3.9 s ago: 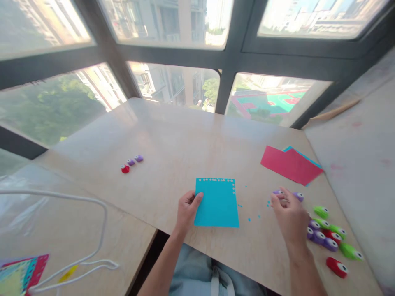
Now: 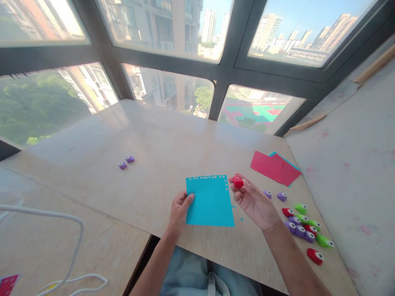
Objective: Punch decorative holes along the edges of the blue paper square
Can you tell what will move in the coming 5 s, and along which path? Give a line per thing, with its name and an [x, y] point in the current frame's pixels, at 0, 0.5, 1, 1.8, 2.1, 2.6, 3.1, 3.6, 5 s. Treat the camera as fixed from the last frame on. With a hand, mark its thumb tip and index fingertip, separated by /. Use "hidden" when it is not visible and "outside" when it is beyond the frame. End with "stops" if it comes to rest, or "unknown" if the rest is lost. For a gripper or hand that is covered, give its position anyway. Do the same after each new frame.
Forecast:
red craft punch: [238, 183] [240, 198] [244, 196] [245, 193] [242, 196] [238, 198] [237, 199] [232, 200] [230, 197]
right hand: [244, 182]/[238, 175] [244, 198]/[237, 192] [247, 199]/[242, 189] [248, 195]/[242, 186] [244, 197]/[240, 191] [240, 196]/[235, 192] [238, 198]/[233, 195] [232, 200]/[228, 194] [229, 196]/[227, 194]

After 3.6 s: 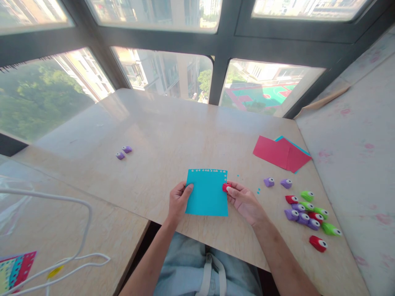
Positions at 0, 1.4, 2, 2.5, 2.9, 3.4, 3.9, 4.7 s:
red craft punch: [226, 188] [225, 185] [228, 183] [239, 185] [245, 183] [258, 183] [271, 196] [269, 196]
right hand: [228, 188]/[226, 182] [226, 184]/[224, 182] [230, 182]/[227, 180] [242, 181]/[239, 179] [247, 185]/[246, 179] [262, 179]/[255, 180] [262, 195]/[268, 191] [266, 195]/[273, 188]

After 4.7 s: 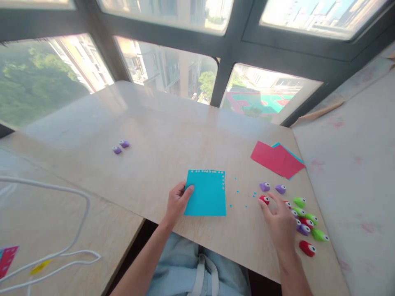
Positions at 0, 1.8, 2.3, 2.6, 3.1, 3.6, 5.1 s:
purple craft punch: [117, 150] [108, 156] [111, 162] [102, 170] [239, 196] [230, 197] [233, 200]
right hand: [262, 198]/[269, 193] [108, 158]/[114, 154] [114, 165]/[115, 161] [101, 177]/[104, 164] [242, 200]/[241, 193] [233, 200]/[230, 194] [236, 203]/[232, 198]

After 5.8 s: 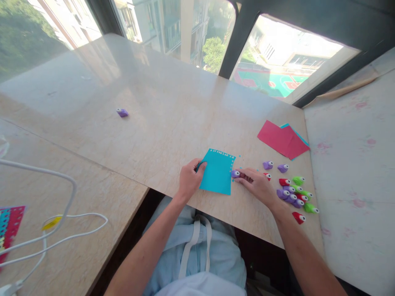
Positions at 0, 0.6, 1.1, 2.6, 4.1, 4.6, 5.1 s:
blue paper square: [217, 172] [217, 170] [217, 170] [221, 167] [228, 175] [222, 183] [228, 178]
purple craft punch: [235, 174] [236, 171] [236, 171] [241, 168] [290, 192] [276, 196] [272, 185]
left hand: [205, 163]/[206, 166] [205, 163]/[205, 168] [206, 162]/[204, 167] [208, 159]/[206, 164] [204, 159]/[200, 158] [195, 166]/[193, 164] [206, 158]/[202, 159]
right hand: [236, 178]/[233, 171] [236, 175]/[233, 169] [236, 175]/[234, 167] [240, 173]/[237, 168] [314, 189]/[281, 175] [296, 195]/[269, 179] [287, 186]/[271, 172]

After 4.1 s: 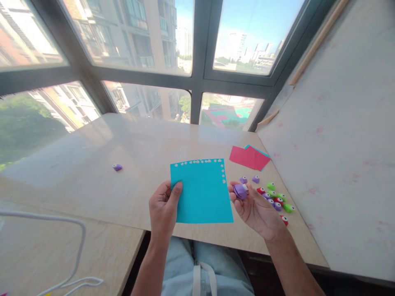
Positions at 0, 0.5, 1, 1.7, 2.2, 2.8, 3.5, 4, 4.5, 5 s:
blue paper square: [201, 192] [197, 197] [200, 193] [193, 189] [190, 187] [189, 188] [191, 190] [193, 193] [195, 187] [195, 186]
purple craft punch: [240, 192] [233, 196] [232, 191] [218, 184] [212, 182] [211, 184] [212, 186] [212, 191] [219, 186] [219, 184]
left hand: [181, 184]/[181, 185] [175, 189]/[176, 190] [181, 182]/[182, 185] [177, 179]/[178, 183] [174, 179]/[175, 183] [174, 180]/[175, 184] [177, 182]/[177, 186] [179, 186]/[180, 190] [184, 181]/[185, 187] [186, 180]/[186, 181]
right hand: [248, 184]/[233, 182] [240, 191]/[228, 187] [238, 188]/[231, 183] [220, 180]/[214, 179] [215, 177]/[207, 178] [214, 179]/[206, 180] [215, 180]/[209, 182] [214, 186]/[208, 187] [217, 183]/[214, 182] [217, 186]/[213, 183]

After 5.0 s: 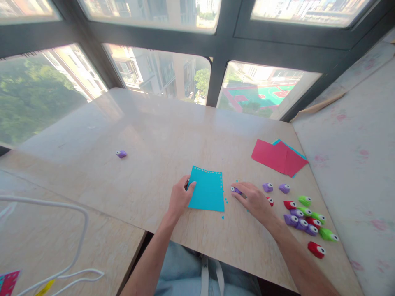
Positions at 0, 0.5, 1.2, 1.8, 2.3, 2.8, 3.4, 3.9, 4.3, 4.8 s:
blue paper square: [206, 189] [206, 190] [205, 188] [190, 172] [172, 171] [176, 161] [191, 170] [203, 180] [204, 184] [205, 184]
purple craft punch: [236, 191] [245, 194] [239, 195] [214, 230] [206, 175] [201, 175] [239, 205] [227, 186] stops
left hand: [195, 181]/[195, 180] [195, 184]/[190, 175] [221, 210]/[218, 203] [182, 177]/[180, 188] [162, 174]/[162, 187] [170, 177]/[172, 170] [192, 182]/[199, 178] [207, 198]/[214, 191] [210, 201]/[214, 198] [211, 203]/[215, 198]
right hand: [233, 192]/[228, 188] [243, 194]/[239, 191] [237, 200]/[237, 192] [213, 235]/[213, 223] [202, 179]/[204, 173] [199, 179]/[202, 173] [240, 210]/[237, 201] [225, 190]/[225, 185] stops

